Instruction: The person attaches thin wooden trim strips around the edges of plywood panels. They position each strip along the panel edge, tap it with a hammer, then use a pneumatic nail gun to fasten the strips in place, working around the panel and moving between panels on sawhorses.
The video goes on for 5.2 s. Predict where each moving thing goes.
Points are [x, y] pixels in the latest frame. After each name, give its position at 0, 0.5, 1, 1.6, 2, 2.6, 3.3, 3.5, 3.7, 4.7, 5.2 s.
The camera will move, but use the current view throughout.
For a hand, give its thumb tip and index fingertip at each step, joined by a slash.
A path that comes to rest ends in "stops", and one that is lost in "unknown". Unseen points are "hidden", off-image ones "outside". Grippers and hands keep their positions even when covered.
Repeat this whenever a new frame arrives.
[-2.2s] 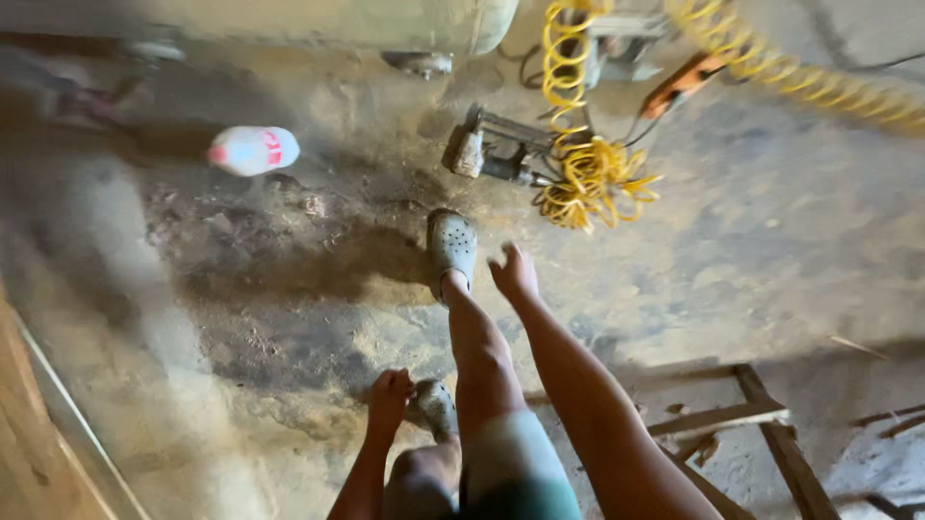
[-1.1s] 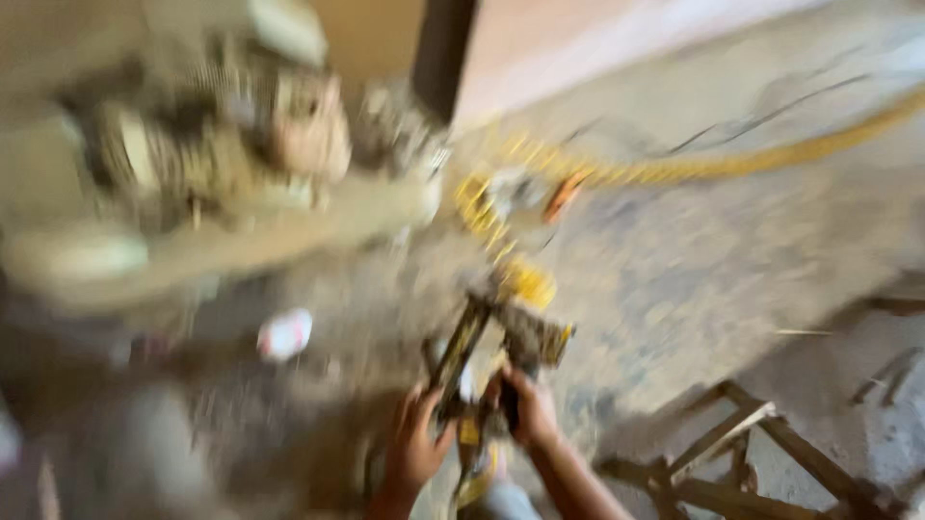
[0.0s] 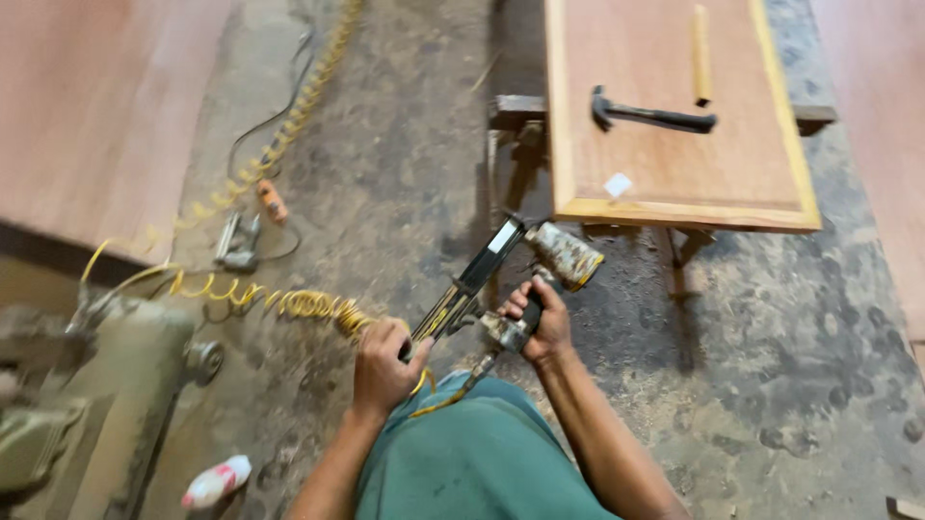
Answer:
pneumatic nail gun: [513, 282] [652, 293] [760, 325] [831, 301] [826, 350] outside outside outside outside hidden hidden
yellow coiled air hose: [315, 306] hidden hidden [665, 265] [693, 298] [889, 375] outside outside outside hidden hidden
left hand: [429, 340]/[405, 348] [497, 263]/[494, 266] [640, 234]/[640, 252] [644, 267]/[635, 269] [662, 272]/[651, 269] outside outside outside outside unknown
right hand: [538, 280]/[529, 293] [636, 306]/[629, 317] [707, 333]/[696, 336] [788, 332]/[783, 337] [789, 365]/[778, 374] outside outside outside outside outside outside

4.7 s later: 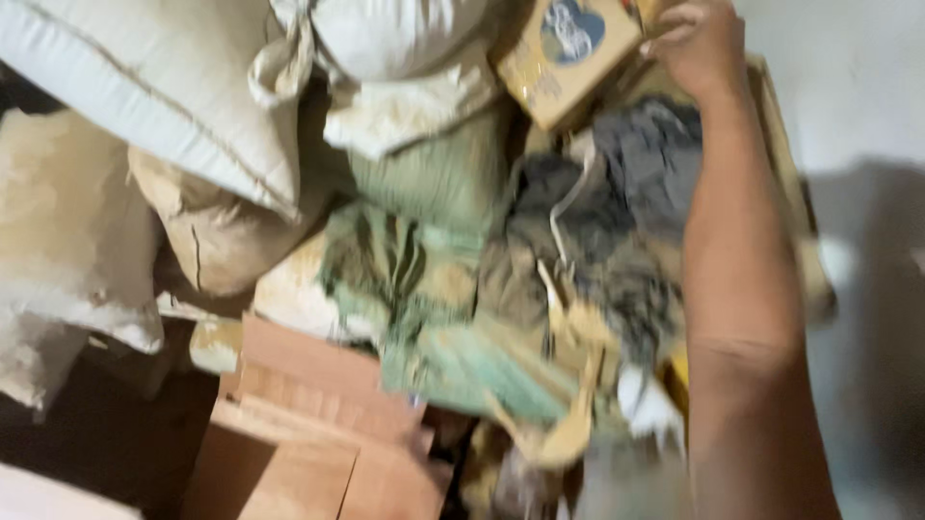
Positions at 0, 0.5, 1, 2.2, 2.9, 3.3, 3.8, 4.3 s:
right hand: [642, 46]/[652, 31] [589, 9]/outside unknown

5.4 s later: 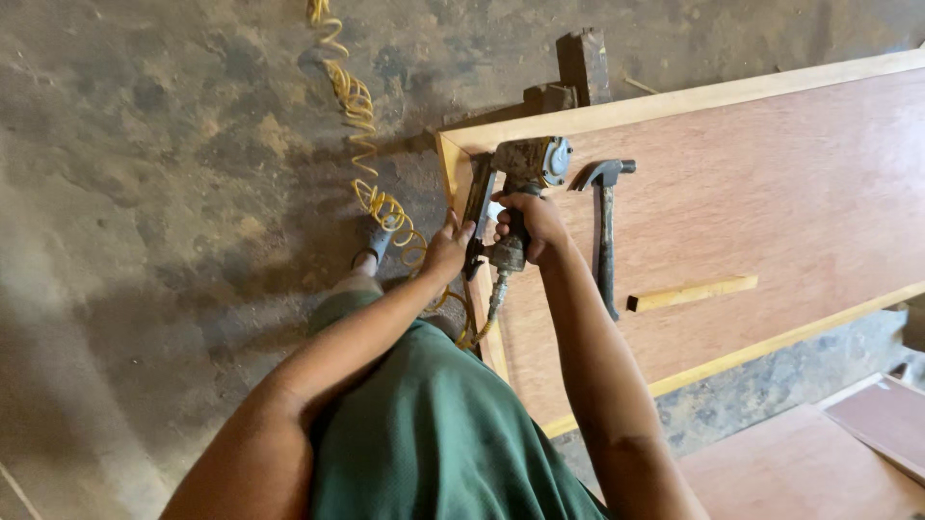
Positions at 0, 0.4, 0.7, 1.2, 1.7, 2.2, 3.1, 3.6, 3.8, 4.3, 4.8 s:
pneumatic nail gun: [515, 191] [518, 188] [520, 196] [518, 203] [519, 228] [523, 257] [531, 308] [538, 350] [543, 365] [545, 396] [545, 422]
yellow coiled air hose: [364, 159] [376, 166] [374, 168] [376, 179] [383, 194] [397, 223] [410, 270] [412, 305] [414, 324] [428, 353] [440, 373]
left hand: [476, 217]/[452, 202] [479, 216]/[453, 201] [480, 221]/[452, 203] [479, 229]/[454, 209] [483, 253]/[460, 230] [486, 282]/[463, 254] [494, 331]/[471, 301] [502, 369]/[483, 337] [506, 383]/[487, 349] [510, 416]/[490, 383] [511, 440]/[498, 409]
right hand: [500, 196]/[491, 195] [504, 193]/[500, 195] [506, 202]/[498, 201] [506, 209]/[500, 212] [509, 236]/[503, 238] [513, 266]/[507, 268] [521, 321]/[516, 320] [530, 361]/[524, 360] [532, 376]/[525, 374] [535, 409]/[531, 407] [536, 437]/[531, 434]

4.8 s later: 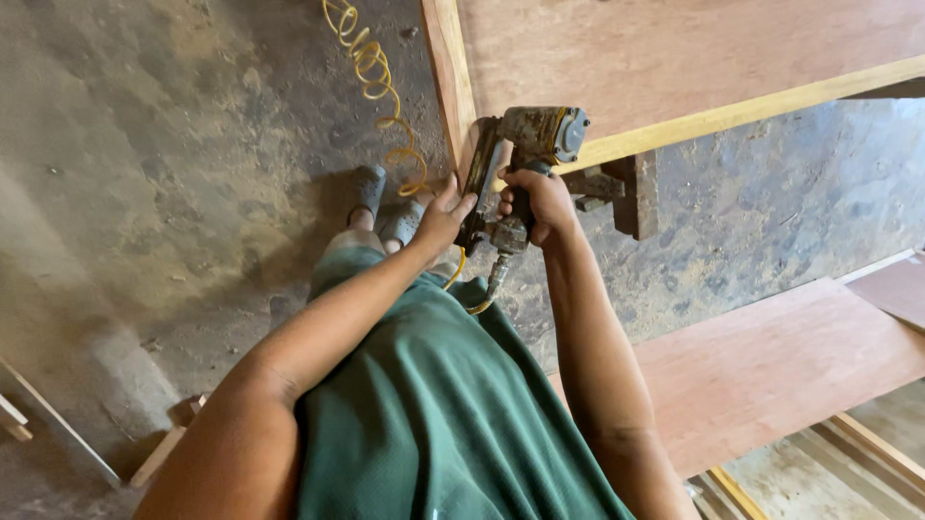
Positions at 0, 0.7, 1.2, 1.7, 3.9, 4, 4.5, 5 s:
pneumatic nail gun: [523, 165] [527, 200] [519, 205] [511, 52] outside outside outside outside
yellow coiled air hose: [379, 84] [377, 101] [366, 88] outside outside outside outside outside
left hand: [479, 191]/[466, 166] [485, 223]/[467, 194] [483, 216]/[468, 196] [379, 76]/[383, 69] outside outside outside outside
right hand: [509, 174]/[503, 175] [516, 210]/[510, 207] [515, 210]/[508, 211] [498, 60]/[495, 43] outside outside outside outside

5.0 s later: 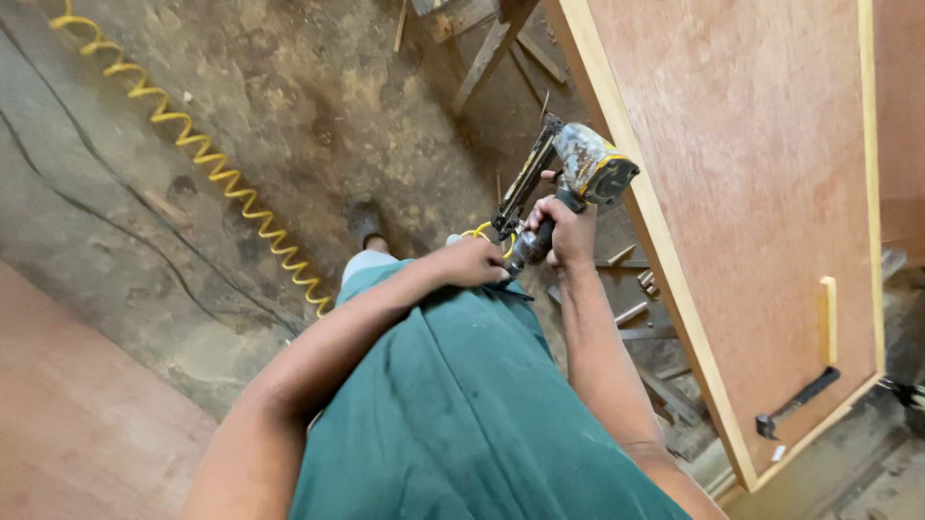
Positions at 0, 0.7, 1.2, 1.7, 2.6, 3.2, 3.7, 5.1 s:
pneumatic nail gun: [567, 181] [548, 18] outside outside outside outside outside outside
yellow coiled air hose: [484, 235] [480, 221] [469, 118] outside outside outside outside outside
thin dark pen: [509, 290] [382, 39] hidden hidden hidden hidden hidden hidden
left hand: [496, 274]/[494, 267] [363, 82]/[371, 65] unknown
right hand: [543, 202]/[546, 174] [516, 42]/[529, 7] outside outside outside outside outside outside

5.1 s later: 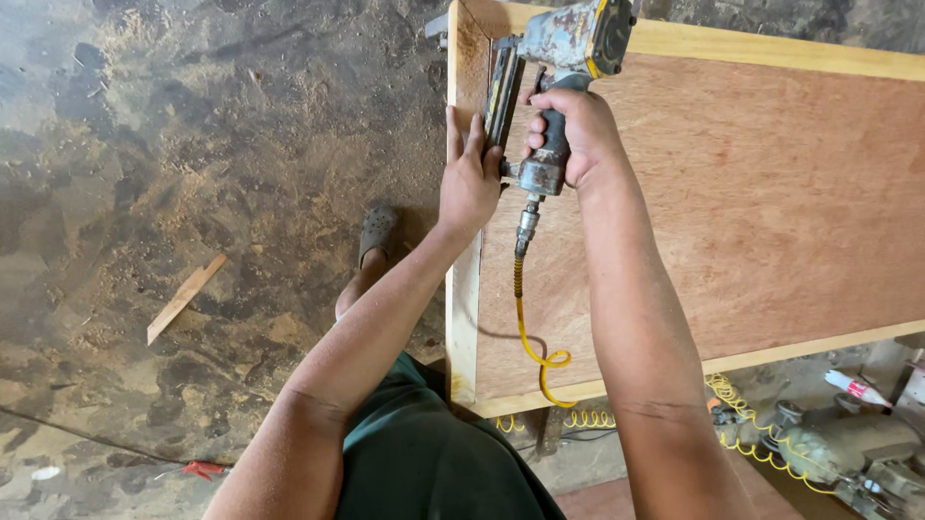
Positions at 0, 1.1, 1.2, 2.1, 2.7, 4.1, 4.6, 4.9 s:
pneumatic nail gun: [554, 84] [551, 101] [550, 109] [546, 192] [539, 246] [522, 365] [516, 407] [514, 422]
yellow coiled air hose: [549, 361] [551, 370] [551, 370] [558, 409] [555, 426] [616, 455] [603, 461] [600, 459]
left hand: [496, 144]/[477, 106] [495, 163]/[478, 126] [493, 169]/[476, 134] [490, 242]/[474, 211] [489, 289]/[475, 254] [480, 396]/[465, 361] [473, 432]/[466, 397] [471, 444]/[464, 410]
right hand: [540, 98]/[531, 100] [538, 120]/[528, 120] [538, 127]/[528, 126] [536, 210]/[524, 207] [528, 260]/[520, 256] [514, 386]/[506, 378] [504, 433]/[501, 423] [504, 447]/[498, 435]

